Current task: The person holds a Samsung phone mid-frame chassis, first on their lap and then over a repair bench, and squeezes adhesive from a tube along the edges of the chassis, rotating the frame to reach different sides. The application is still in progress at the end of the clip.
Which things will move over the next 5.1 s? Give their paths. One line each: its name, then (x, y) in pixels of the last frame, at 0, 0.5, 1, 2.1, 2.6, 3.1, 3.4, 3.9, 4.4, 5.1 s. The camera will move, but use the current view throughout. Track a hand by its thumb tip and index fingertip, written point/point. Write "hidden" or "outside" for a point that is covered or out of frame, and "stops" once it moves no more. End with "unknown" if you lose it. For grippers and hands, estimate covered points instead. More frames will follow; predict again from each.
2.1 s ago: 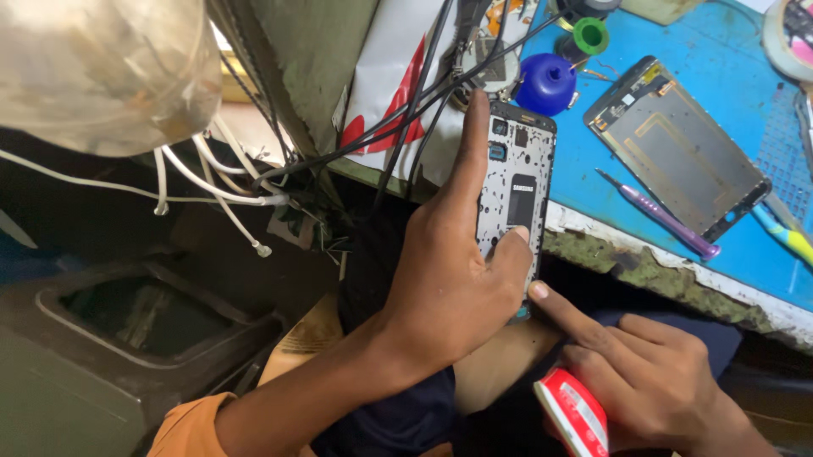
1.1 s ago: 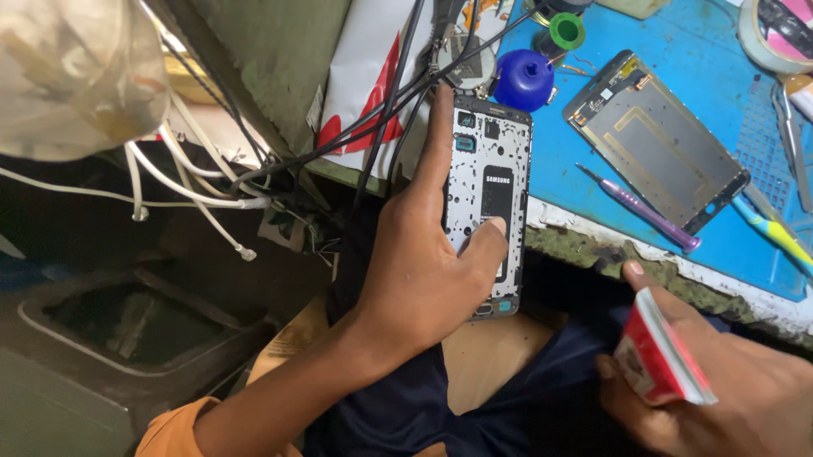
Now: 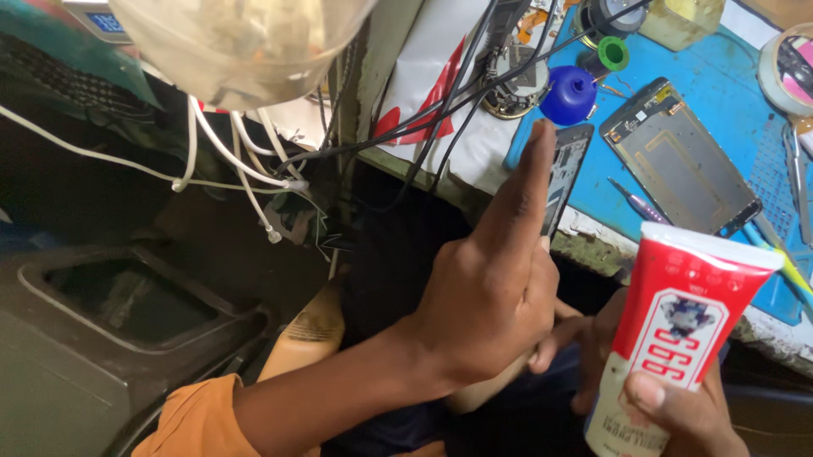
Samsung phone mid-frame chassis: (556, 209) (550, 215) (549, 216) (532, 216) (518, 214) (522, 212) (524, 207) stops
red and white glue tube: (671, 345) (692, 323) (693, 323) (783, 416) (795, 409) (732, 296) (728, 288) (767, 298) (777, 323) (719, 304)
left hand: (537, 258)/(524, 141) (539, 246)/(520, 137) (538, 245)/(522, 141) (537, 236)/(486, 121) (527, 224)/(473, 94) (530, 224)/(475, 92) (529, 227)/(477, 102) (528, 229)/(479, 98) (522, 237)/(477, 110) (533, 227)/(477, 95)
right hand: (649, 386)/(621, 266) (679, 352)/(632, 306) (683, 353)/(632, 315) (787, 388)/(756, 360) (761, 412)/(773, 388) (710, 328)/(725, 287) (713, 293)/(743, 258) (748, 299)/(768, 267) (759, 314)/(780, 274) (689, 308)/(751, 290)

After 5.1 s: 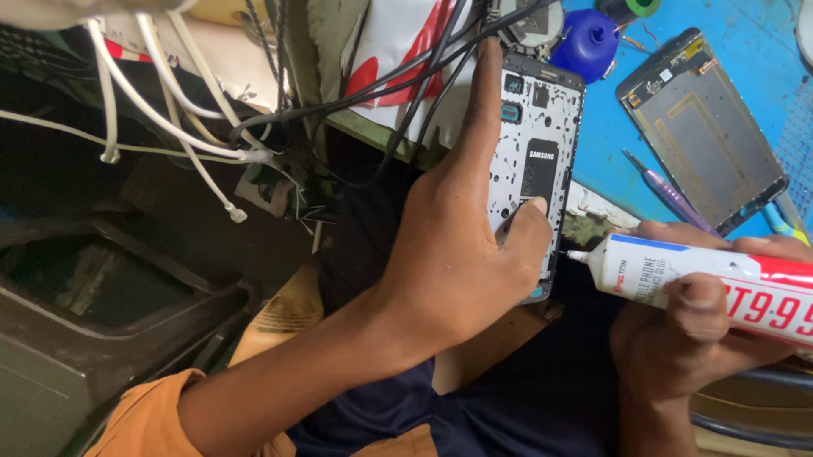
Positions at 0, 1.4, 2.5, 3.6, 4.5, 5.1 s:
red and white glue tube: (730, 287) (725, 293) (718, 298) (720, 293) (698, 338) (693, 336)
left hand: (534, 203)/(474, 37) (532, 206)/(473, 45) (533, 203)/(473, 45) (533, 202)/(475, 48) (527, 202)/(463, 62) (527, 205)/(455, 73)
right hand: (699, 292)/(765, 271) (695, 292)/(751, 269) (687, 292)/(713, 258) (686, 287)/(724, 259) (664, 320)/(623, 283) (663, 328)/(631, 285)

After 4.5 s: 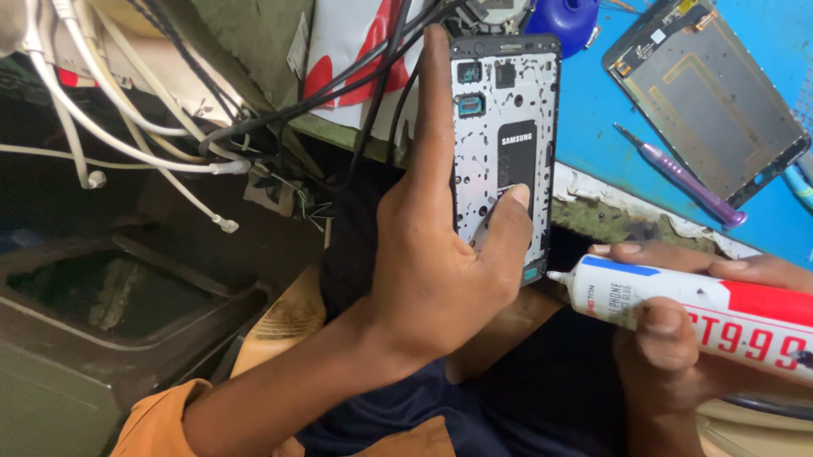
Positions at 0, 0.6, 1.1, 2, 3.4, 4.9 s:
Samsung phone mid-frame chassis: (502, 160) (500, 159) (487, 156) stops
red and white glue tube: (715, 317) (710, 315) (708, 316) (720, 326) (714, 329) (678, 356)
left hand: (511, 189)/(422, 46) (512, 192)/(418, 58) (526, 193)/(476, 127) (517, 200)/(458, 128) (519, 198)/(457, 130) (522, 194)/(464, 131)
right hand: (675, 301)/(633, 262) (673, 309)/(642, 264) (650, 300)/(690, 258) (675, 306)/(708, 289) (659, 318)/(710, 300) (668, 320)/(679, 292)

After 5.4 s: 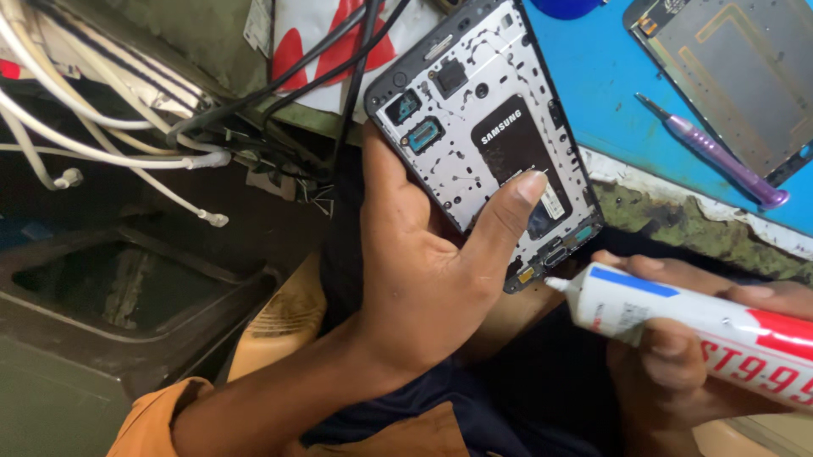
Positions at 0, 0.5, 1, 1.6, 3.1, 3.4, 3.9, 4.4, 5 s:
red and white glue tube: (715, 336) (718, 336) (739, 334) (706, 339) (750, 308) (767, 303) (772, 300) (776, 293) (774, 292)
left hand: (530, 180)/(463, 114) (532, 183)/(464, 113) (532, 183)/(463, 117) (532, 185)/(462, 114) (529, 192)/(452, 99) (532, 187)/(447, 95) (526, 194)/(449, 102) (526, 189)/(451, 97) (525, 193)/(450, 111)
right hand: (683, 275)/(649, 243) (683, 309)/(642, 285) (721, 314)/(755, 278) (647, 321)/(722, 295) (704, 298)/(783, 274) (715, 295)/(794, 270) (719, 288)/(806, 267) (718, 285)/(791, 258) (739, 284)/(804, 249)

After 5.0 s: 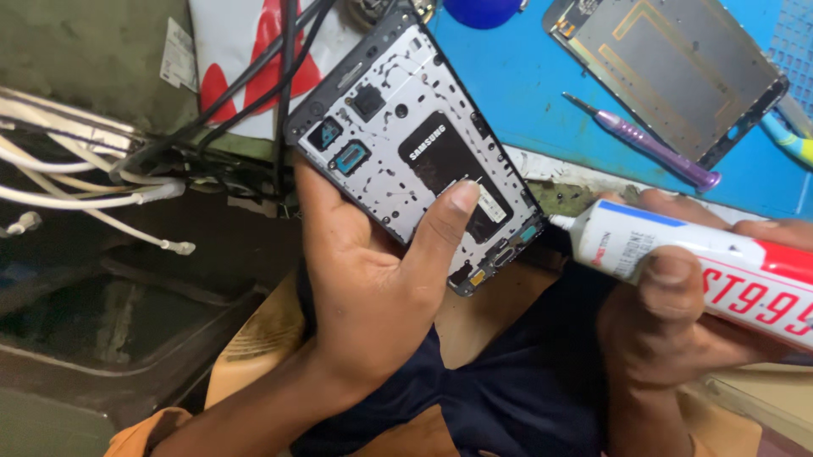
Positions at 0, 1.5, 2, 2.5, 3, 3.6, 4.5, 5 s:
Samsung phone mid-frame chassis: (417, 150) (523, 102) (784, 5) (737, 26) (699, 49) (731, 49) (704, 50) (705, 50)
red and white glue tube: (715, 267) outside outside outside outside outside outside outside
purple precision screwdriver: (648, 145) (648, 145) (648, 145) (648, 145) (648, 145) (568, 235) (557, 243) (557, 243)
left hand: (466, 194)/(387, 121) (512, 106)/(424, 41) outside outside (683, 53)/outside (669, 162)/outside (624, 146)/outside (619, 151)/outside
right hand: (677, 263)/(743, 222) outside outside outside outside outside outside outside

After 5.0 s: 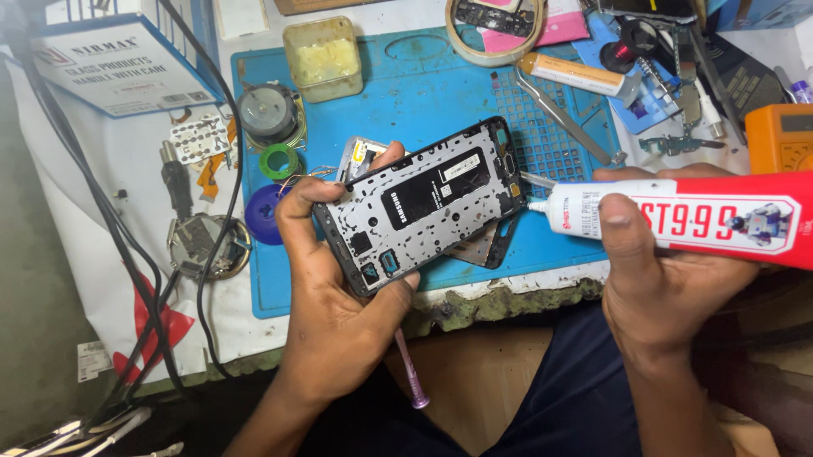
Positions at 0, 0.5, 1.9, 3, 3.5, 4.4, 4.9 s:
red and white glue tube: (690, 216) (692, 216) (695, 213) (714, 187) (710, 182) (712, 136) (714, 132)
left hand: (413, 279)/(342, 186) (417, 277)/(353, 193) (425, 279)/(357, 200) stops
right hand: (618, 201)/(680, 179) (617, 198)/(665, 185) (621, 188)/(671, 177) (632, 162)/(660, 158) (624, 161)/(666, 151) (625, 121)/(647, 118) (628, 122)/(661, 103)

